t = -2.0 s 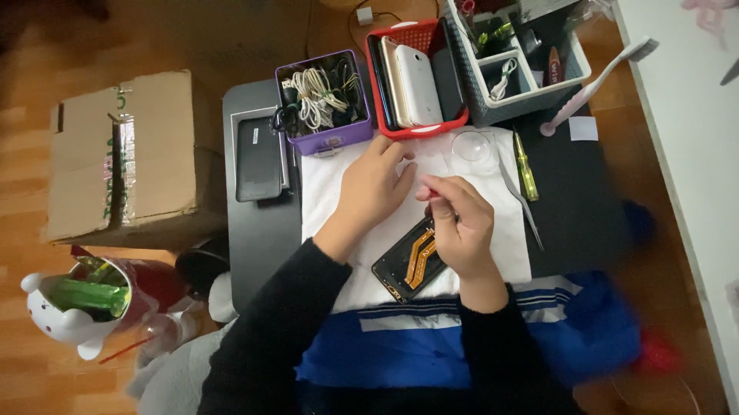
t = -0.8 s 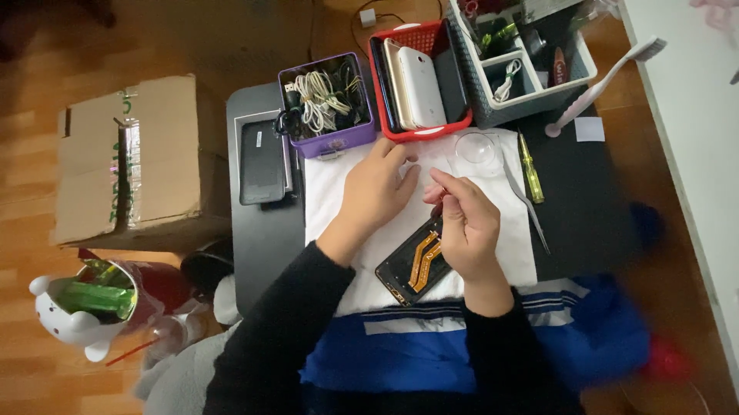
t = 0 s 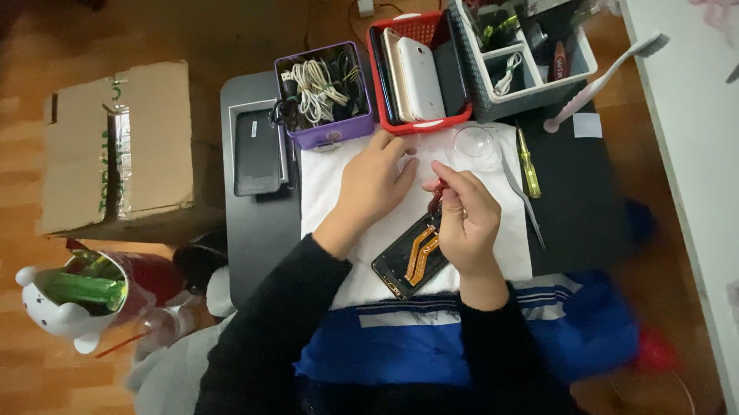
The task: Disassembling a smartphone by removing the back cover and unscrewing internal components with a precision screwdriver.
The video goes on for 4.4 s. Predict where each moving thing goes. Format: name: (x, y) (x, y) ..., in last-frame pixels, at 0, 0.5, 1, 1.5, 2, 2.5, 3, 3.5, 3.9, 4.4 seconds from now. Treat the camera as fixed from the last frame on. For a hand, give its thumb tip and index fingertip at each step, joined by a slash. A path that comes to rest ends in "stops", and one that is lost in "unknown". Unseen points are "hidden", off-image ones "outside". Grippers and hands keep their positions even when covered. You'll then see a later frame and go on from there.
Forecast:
right hand: (448, 186)/(433, 168) (435, 189)/(434, 170) (427, 192)/(429, 177) (428, 193)/(427, 178) (431, 191)/(425, 178) (435, 192)/(424, 181) (438, 191)/(425, 179) (436, 194)/(425, 176) (446, 189)/(427, 177) (451, 189)/(433, 172)

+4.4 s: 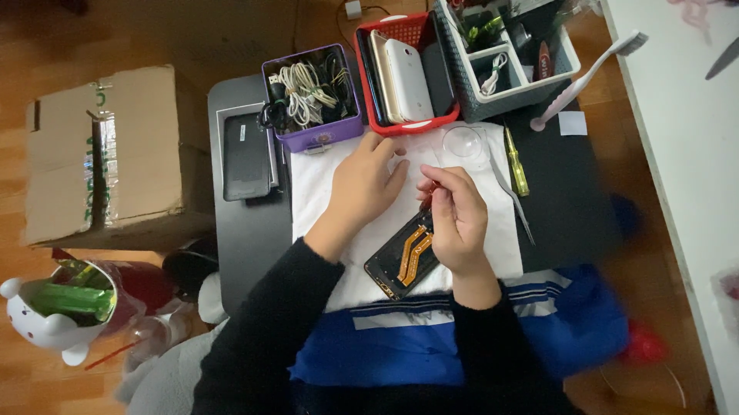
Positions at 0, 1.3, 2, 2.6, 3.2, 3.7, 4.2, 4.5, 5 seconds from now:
red precision screwdriver: (428, 197) (425, 194) (430, 193) (423, 201) (421, 208) (428, 216) (401, 198) (417, 194) (484, 171)
opened black smartphone with orange flex cables: (409, 254) (409, 254) (409, 254) (409, 254) (409, 254) (419, 252) (428, 252) stops
right hand: (440, 188)/(422, 172) (416, 198)/(410, 178) (438, 193)/(417, 174) (430, 194)/(402, 187) (432, 186)/(411, 214) (433, 177)/(415, 205) (411, 189)/(405, 205) (432, 176)/(416, 203) (482, 172)/(460, 171)

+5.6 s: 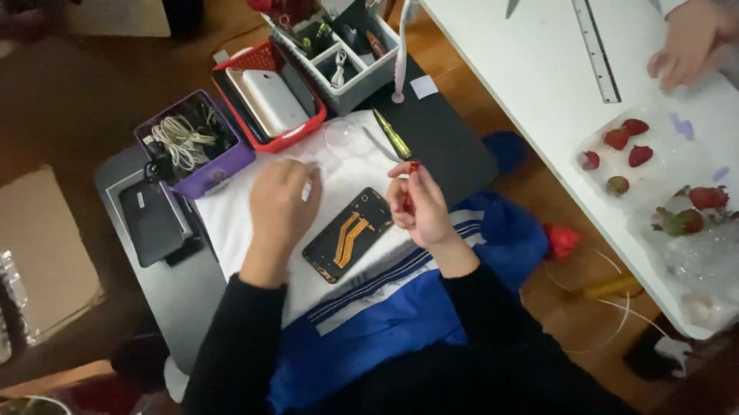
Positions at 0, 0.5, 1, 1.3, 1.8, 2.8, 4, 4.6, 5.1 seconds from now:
red precision screwdriver: (411, 188) (410, 181) (412, 173) (412, 169) (415, 170) stops
left hand: (313, 173)/(317, 168) (344, 190)/(346, 187) (352, 209)/(350, 201) (348, 205)/(346, 200) (351, 209)/(346, 205) (267, 193)/(270, 192) (220, 208)/(220, 196) (228, 210)/(226, 202) (231, 205)/(224, 202)

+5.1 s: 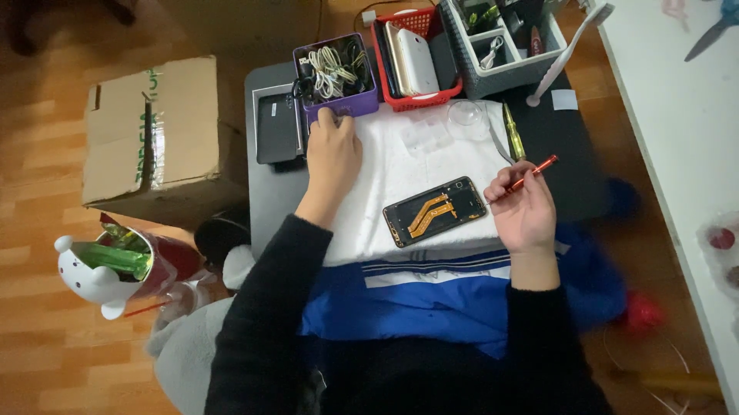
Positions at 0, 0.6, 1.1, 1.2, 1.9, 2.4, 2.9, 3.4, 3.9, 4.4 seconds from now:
red precision screwdriver: (529, 176) (528, 175) (527, 176) (527, 176) (529, 174) (530, 173) (531, 176) (532, 176) (480, 169) (446, 132)
small silver cylindrical magnetizer: hidden hidden hidden hidden (354, 116) (394, 160) (451, 185) (440, 175) (440, 173) (419, 118)
left hand: (347, 139)/(345, 134) (334, 124)/(336, 120) (334, 123)/(326, 112) (333, 121)/(325, 116) (349, 122)/(354, 115) (406, 162)/(408, 154) (452, 189)/(459, 179) (439, 175)/(446, 162) (435, 174)/(438, 157) (425, 127)/(418, 105)
right hand: (528, 172)/(518, 167) (525, 172)/(518, 167) (527, 172)/(519, 168) (527, 171)/(518, 167) (525, 171)/(518, 167) (529, 169)/(518, 165) (532, 171)/(520, 166) (532, 171)/(521, 165) (452, 170)/(454, 156) (427, 109)/(430, 120)

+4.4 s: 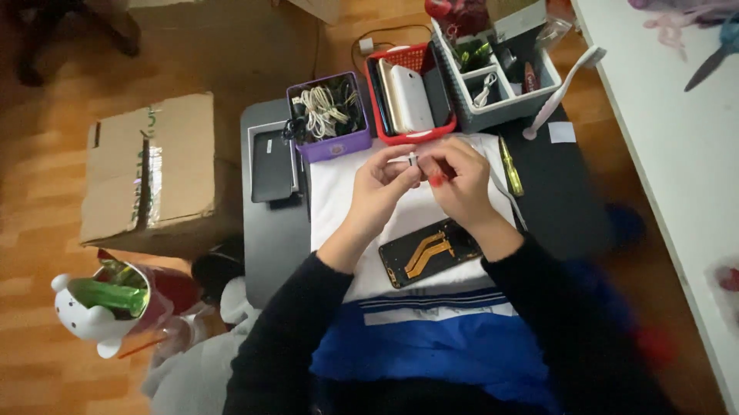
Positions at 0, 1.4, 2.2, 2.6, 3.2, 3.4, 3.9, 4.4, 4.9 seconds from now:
red precision screwdriver: (438, 178) (439, 172) (483, 161) (486, 166) (478, 189) (467, 191) (454, 195) (441, 204) (426, 208)
opened black smartphone with orange flex cables: (430, 251) (430, 251) (424, 234) (420, 235) (421, 237) stops
small silver cylindrical magnetizer: (412, 159) (378, 171) (380, 178) stops
left hand: (417, 170)/(410, 146) (385, 175)/(384, 161) (413, 266)/(400, 231) stops
right hand: (418, 155)/(421, 166) (426, 162)/(420, 165) (510, 136)/(473, 116) (496, 165)/(487, 162) (479, 180)/(478, 192) (461, 187)/(464, 197) (444, 193)/(450, 202) (434, 203)/(420, 189) (438, 203)/(417, 201)

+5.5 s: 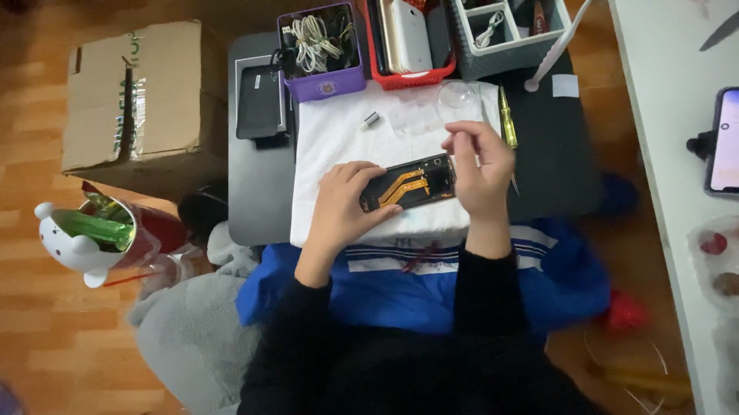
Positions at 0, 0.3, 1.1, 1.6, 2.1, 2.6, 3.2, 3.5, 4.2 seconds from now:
red precision screwdriver: (418, 258) (413, 261) (403, 266) (427, 173) (402, 155) (425, 145) (457, 139) (451, 140) (435, 150)
left hand: (396, 211)/(385, 171) (426, 272)/(417, 261) (391, 275)/(392, 259) (403, 198)/(407, 185) (393, 174)/(396, 161) (417, 199)/(429, 195) (420, 195)/(415, 178) stops
right hand: (460, 132)/(445, 131) (495, 131)/(479, 133) (499, 137)/(483, 135) (460, 145)/(447, 153) (435, 144)/(438, 170) (402, 162)/(400, 170) (437, 146)/(437, 151) (429, 149)/(433, 156) (418, 162)/(421, 158)

